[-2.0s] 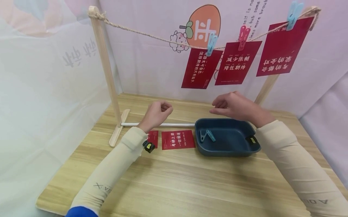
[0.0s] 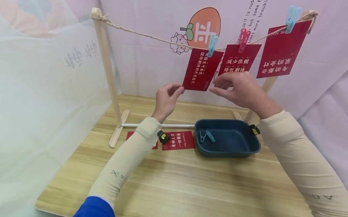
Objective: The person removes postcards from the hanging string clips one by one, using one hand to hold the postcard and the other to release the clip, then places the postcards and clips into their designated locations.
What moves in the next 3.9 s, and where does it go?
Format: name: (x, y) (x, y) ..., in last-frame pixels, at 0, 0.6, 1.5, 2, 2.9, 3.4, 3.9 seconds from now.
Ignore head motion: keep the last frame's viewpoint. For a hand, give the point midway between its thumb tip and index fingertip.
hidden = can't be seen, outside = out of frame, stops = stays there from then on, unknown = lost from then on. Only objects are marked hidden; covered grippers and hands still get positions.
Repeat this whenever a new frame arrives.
right hand: (215, 89) (218, 70) (223, 45) (223, 37) (217, 35) stops

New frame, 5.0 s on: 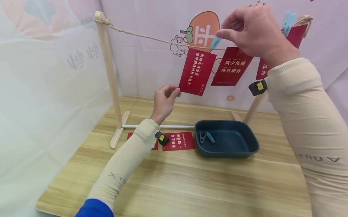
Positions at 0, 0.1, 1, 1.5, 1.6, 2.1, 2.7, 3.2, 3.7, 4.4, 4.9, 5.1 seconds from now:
red postcard with small white text: (197, 72) (197, 72) (192, 78) (189, 82) (188, 83) (184, 88) (177, 96) (169, 100) (161, 103) (154, 106) (151, 110) (149, 111)
light blue clothespin: (216, 42) (216, 43) (213, 71) (217, 89) (217, 91) (216, 98) (215, 108) (217, 118) (218, 125) (218, 133) (218, 137) (219, 139)
left hand: (184, 89) (183, 89) (177, 90) (174, 91) (173, 91) (167, 92) (161, 92) (155, 95) (148, 97) (141, 99) (139, 104) (138, 106)
right hand: (225, 28) (224, 29) (216, 63) (220, 85) (220, 87) (218, 96) (216, 105) (218, 115) (219, 122) (219, 130) (218, 133) (218, 135)

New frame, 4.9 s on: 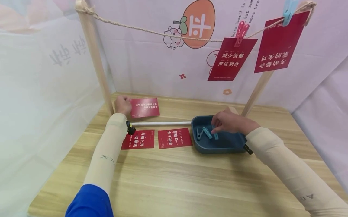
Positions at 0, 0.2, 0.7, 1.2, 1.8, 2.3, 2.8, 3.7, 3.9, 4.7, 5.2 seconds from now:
red postcard with small white text: (145, 108) (144, 108) (143, 109) (142, 110) (140, 124) stops
light blue clothespin: (216, 134) (217, 135) (217, 141) (215, 142) stops
left hand: (133, 101) (132, 103) (130, 109) (129, 111) (129, 108) (135, 102) (141, 98) (148, 97) (151, 96) (163, 92) (173, 92)
right hand: (215, 129) (215, 131) (216, 137) (215, 137) (216, 134) (217, 130) (219, 127) (223, 118) (226, 115) (231, 111) (233, 104)

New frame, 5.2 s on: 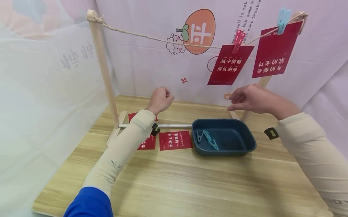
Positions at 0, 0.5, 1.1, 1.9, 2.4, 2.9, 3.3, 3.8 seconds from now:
left hand: (174, 95) (185, 93) (199, 89) (216, 84) (214, 83) (212, 81) stops
right hand: (232, 107) (235, 99) (241, 82) (249, 66) (253, 52) (253, 42) (251, 36) (246, 37)

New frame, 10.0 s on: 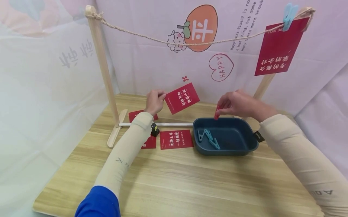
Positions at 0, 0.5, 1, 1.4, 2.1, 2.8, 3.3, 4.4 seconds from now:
red postcard with large white text: (182, 98) (176, 104) (175, 108) (176, 111) (177, 113) (177, 116) stops
pink clothespin: (217, 113) (217, 122) (216, 129) (216, 135) (213, 139) (204, 141) stops
left hand: (170, 95) (166, 99) (165, 103) (165, 105) (167, 107) (166, 104) (166, 103) (176, 98)
right hand: (221, 113) (220, 122) (219, 128) (218, 132) (216, 136) (216, 130) (216, 126) (223, 115)

